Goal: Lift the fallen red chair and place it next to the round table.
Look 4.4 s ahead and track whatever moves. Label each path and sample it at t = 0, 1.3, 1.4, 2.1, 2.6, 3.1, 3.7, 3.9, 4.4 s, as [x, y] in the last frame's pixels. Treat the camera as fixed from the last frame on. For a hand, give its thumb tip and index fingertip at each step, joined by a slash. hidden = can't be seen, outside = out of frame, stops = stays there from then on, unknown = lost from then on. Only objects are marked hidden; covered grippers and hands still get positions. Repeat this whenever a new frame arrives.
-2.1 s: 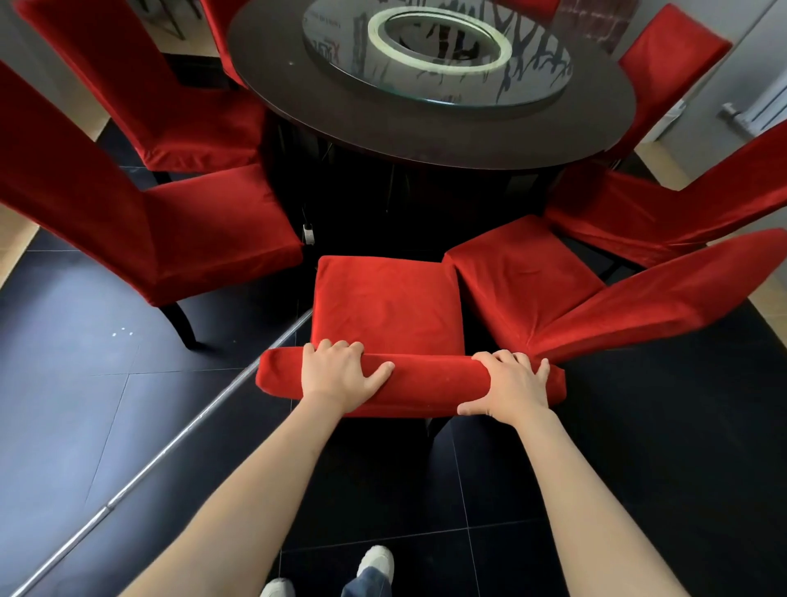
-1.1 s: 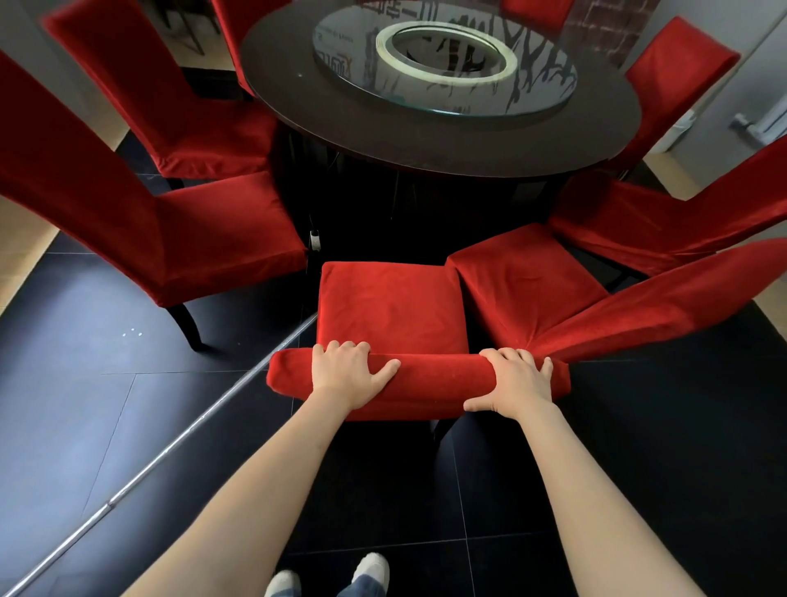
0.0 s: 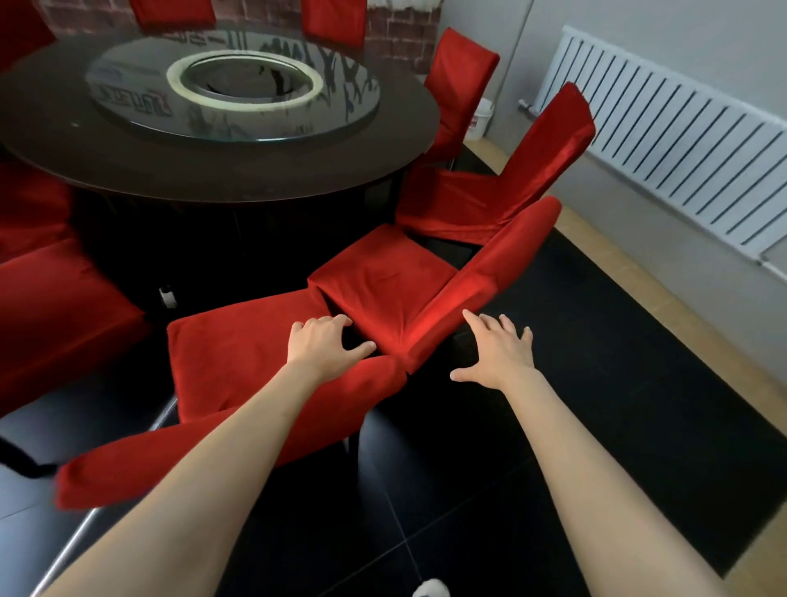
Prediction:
red fabric-covered chair: [433, 289] [433, 289] [433, 289] [433, 282] [432, 285] [442, 287] [449, 287] [453, 292] [458, 294]
left hand: [372, 342]/[346, 324] [512, 226]/[480, 221] [516, 228]/[484, 224] [512, 240]/[479, 245] [513, 238]/[479, 259] [519, 244]/[484, 264] [536, 245]/[502, 270] [545, 248]/[509, 270] [552, 253]/[514, 272]
right hand: [449, 370]/[469, 303] [542, 244]/[531, 199] [545, 243]/[530, 200] [543, 245]/[514, 214] [545, 243]/[520, 230] [557, 250]/[531, 235] [564, 250]/[537, 237] [571, 250]/[548, 239] [579, 257]/[557, 244]

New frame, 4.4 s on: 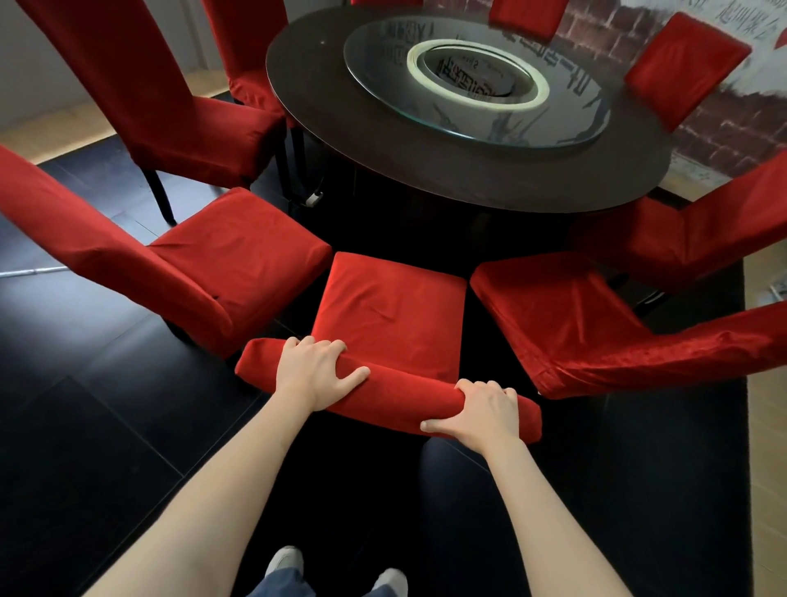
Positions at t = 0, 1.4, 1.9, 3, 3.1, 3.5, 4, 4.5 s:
red fabric-covered chair: [391, 359] [395, 360] [385, 359] [400, 364] [399, 363] [401, 364] [411, 358] [410, 359]
left hand: [367, 364]/[341, 347] [368, 351]/[343, 333] [356, 347]/[332, 335] [377, 367]/[350, 352] [379, 368]/[352, 354] [387, 371]/[356, 360] [405, 365]/[371, 351] [404, 363]/[373, 349]
right hand: [418, 422]/[453, 396] [416, 417]/[457, 396] [400, 431]/[430, 376] [434, 434]/[459, 399] [435, 437]/[460, 399] [445, 441]/[466, 402] [465, 436]/[478, 390] [462, 430]/[477, 385]

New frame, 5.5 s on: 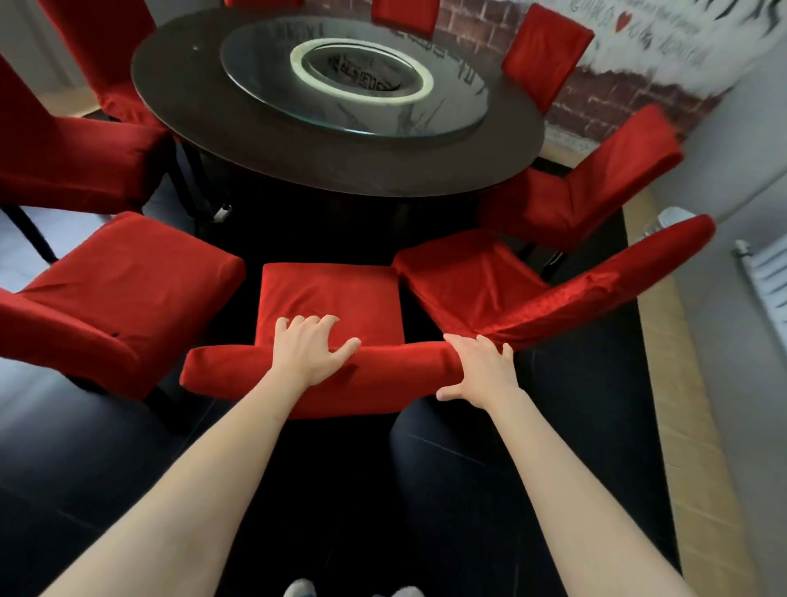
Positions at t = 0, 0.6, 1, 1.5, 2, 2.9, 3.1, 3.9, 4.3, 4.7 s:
red fabric-covered chair: [535, 295] [535, 295] [535, 295] [535, 295] [519, 289] [525, 288] [531, 282] [536, 284] [536, 280] [536, 272]
left hand: [355, 336]/[332, 319] [561, 305]/[526, 287] [644, 279]/[608, 259] [655, 260]/[617, 243] [664, 264]/[609, 252] [663, 260]/[629, 260] [678, 254]/[649, 257] [686, 258]/[660, 262] [696, 249]/[666, 256] [696, 236]/[666, 246]
right hand: [434, 390]/[446, 328] [640, 339]/[657, 283] [675, 311]/[688, 262] [687, 283]/[691, 236] [672, 261]/[660, 230] [673, 251]/[679, 231] [677, 246]/[681, 226] [686, 250]/[686, 231] [681, 243]/[672, 223] [681, 231]/[669, 212]

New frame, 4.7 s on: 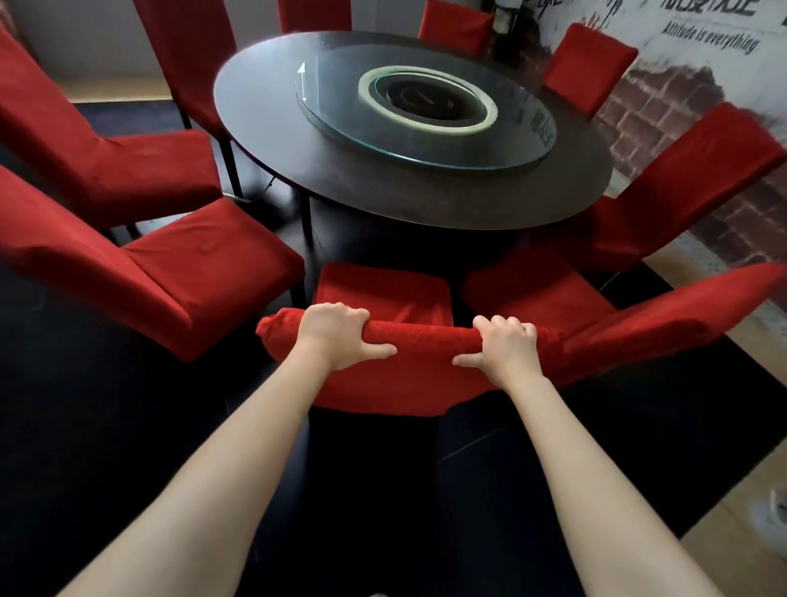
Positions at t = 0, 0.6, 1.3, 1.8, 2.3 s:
left hand: [396, 348]/[353, 332] [413, 357]/[369, 342] [412, 370]/[366, 353] [413, 366]/[366, 348] [418, 361]/[373, 348]
right hand: [449, 356]/[477, 331] [465, 361]/[492, 340] [465, 371]/[491, 348] [466, 368]/[489, 343] [471, 368]/[497, 341]

